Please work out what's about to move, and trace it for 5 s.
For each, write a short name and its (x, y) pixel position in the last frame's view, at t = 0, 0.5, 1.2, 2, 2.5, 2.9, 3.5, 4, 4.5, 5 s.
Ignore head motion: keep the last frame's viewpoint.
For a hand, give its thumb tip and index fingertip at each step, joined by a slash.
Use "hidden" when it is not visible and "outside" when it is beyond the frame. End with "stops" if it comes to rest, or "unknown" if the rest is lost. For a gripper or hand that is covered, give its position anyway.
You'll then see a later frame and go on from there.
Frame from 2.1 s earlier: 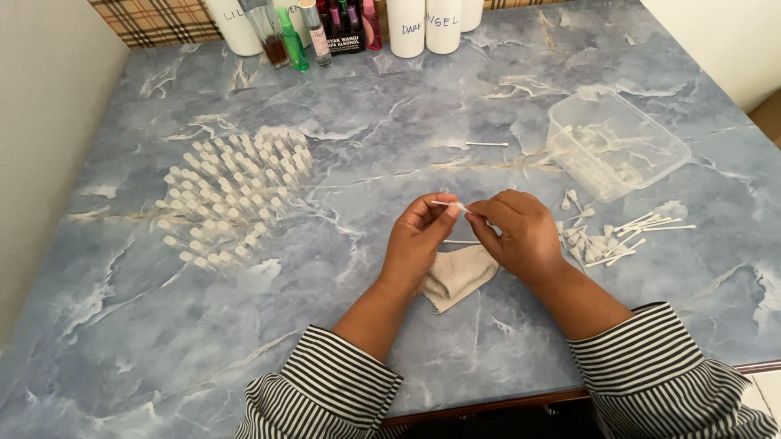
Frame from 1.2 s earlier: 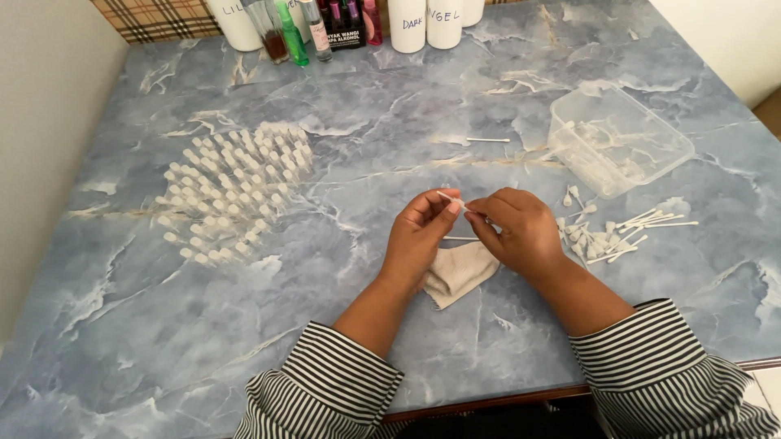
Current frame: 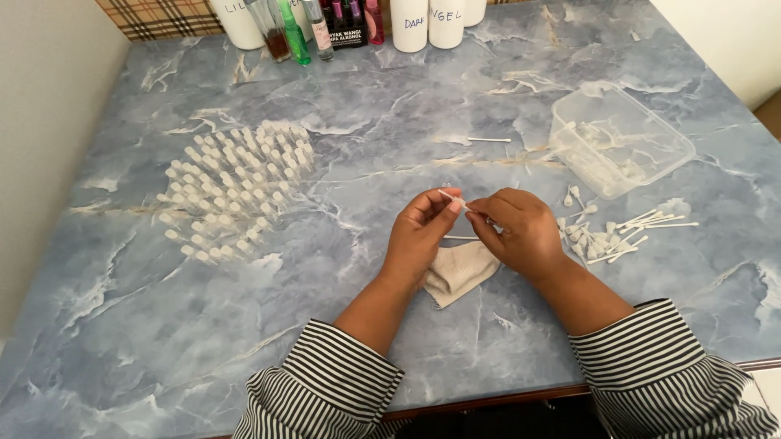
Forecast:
small white spray cap with dip tube: (456, 200) (451, 197) (437, 191) (434, 188) (441, 192) (447, 192) (460, 199) (472, 207) (474, 206) (465, 203)
white cotton swab: (473, 212) (473, 208) (486, 207) (493, 210) hidden hidden hidden hidden hidden hidden
cream wiping cloth: (460, 271) (460, 271) (460, 271) (445, 276) (472, 223) (493, 197) (486, 216) (487, 217) (490, 216) (494, 205)
left hand: (460, 202)/(459, 189) (451, 198)/(449, 186) (439, 192)/(439, 182) (433, 191)/(434, 178) (441, 196)/(447, 181) (449, 199)/(449, 183) (472, 215)/(470, 207) (470, 210)/(469, 204) (472, 210)/(471, 204) (461, 204)/(468, 192)
right hand: (474, 210)/(471, 207) (475, 208)/(473, 205) (489, 202)/(487, 193) (441, 279)/(441, 265) (494, 198)/(488, 198) (521, 175)/(514, 177) (480, 201)/(477, 195) (480, 200)/(478, 197) (484, 197)/(481, 195) (500, 186)/(498, 185)

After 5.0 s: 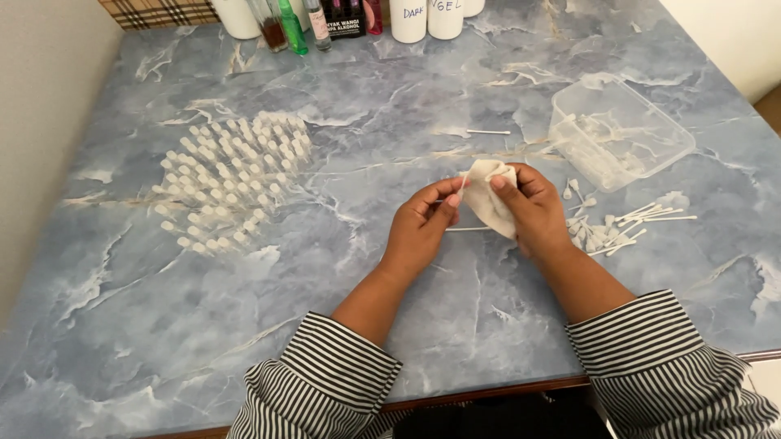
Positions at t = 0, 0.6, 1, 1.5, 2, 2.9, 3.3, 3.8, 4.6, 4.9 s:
small white spray cap with dip tube: (460, 193) (459, 197) (428, 175) (461, 193) (449, 165) (447, 182) (446, 176) (446, 167) (469, 160) (464, 166)
cream wiping cloth: (489, 196) (481, 218) (459, 249) (465, 255) stops
small clear vial: (444, 180) (444, 180) (444, 180) (444, 180) (444, 180) (446, 191) (444, 189) (445, 179) (468, 176) (459, 177)
left hand: (456, 194)/(463, 182) (465, 200)/(461, 192) (425, 177)/(421, 170) (463, 198)/(457, 189) (448, 201)/(442, 161) (449, 198)/(444, 181) (446, 198)/(443, 182) (448, 186)/(444, 172) (454, 188)/(459, 179) (451, 187)/(443, 175)
right hand: (495, 176)/(493, 175) (471, 196)/(472, 193) (450, 241)/(452, 230) (467, 194)/(467, 184) (454, 169)/(452, 162) (451, 180)/(451, 177) (451, 185)/(447, 183) (453, 204)/(449, 162) (455, 189)/(470, 153) (458, 189)/(465, 157)

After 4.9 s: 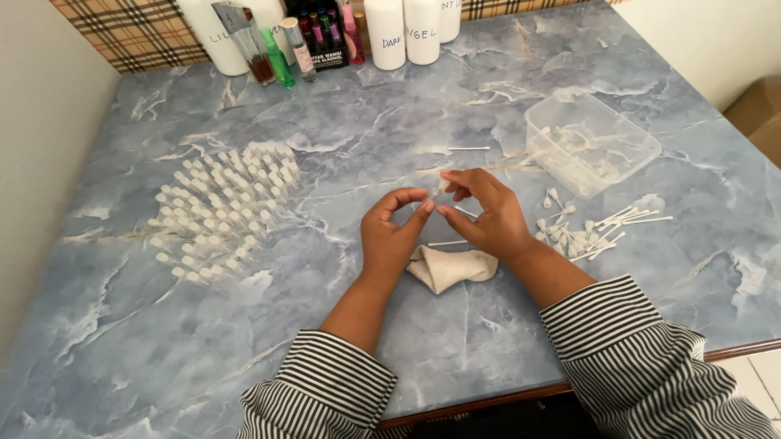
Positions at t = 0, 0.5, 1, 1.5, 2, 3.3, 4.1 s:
small white spray cap with dip tube: (443, 184) (446, 189) (438, 178) (441, 192) (440, 182) (435, 197) (391, 189)
small clear vial: (434, 195) (431, 194) (437, 194) (438, 203) (438, 199) (432, 206) (375, 205)
left hand: (432, 204)/(424, 193) (430, 205)/(417, 188) (428, 205)/(429, 179) (430, 206)/(438, 192) (434, 202)/(433, 183) (435, 206)/(428, 188) (383, 212)/(383, 192)
right hand: (439, 206)/(443, 175) (447, 195)/(446, 178) (440, 202)/(442, 171) (434, 213)/(437, 180) (438, 210)/(442, 176) (433, 211)/(430, 188) (400, 195)/(396, 181)

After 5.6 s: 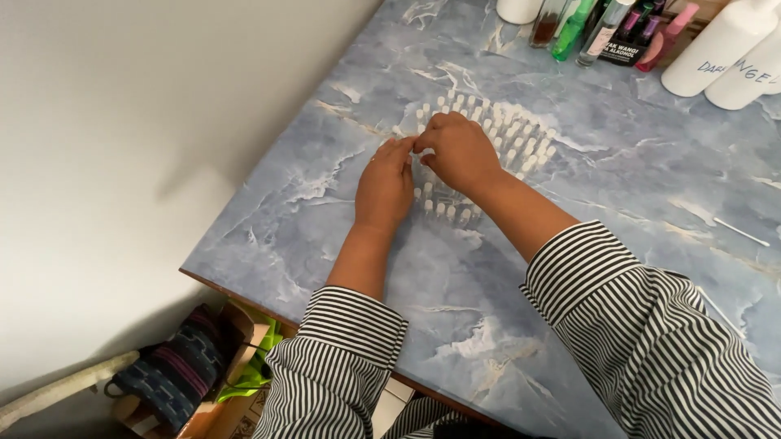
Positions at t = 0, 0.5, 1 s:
left hand: (409, 157)/(416, 139) (408, 156)/(415, 136) (502, 158)/(525, 142)
right hand: (426, 157)/(421, 152) (424, 158)/(418, 151) (505, 177)/(503, 163)

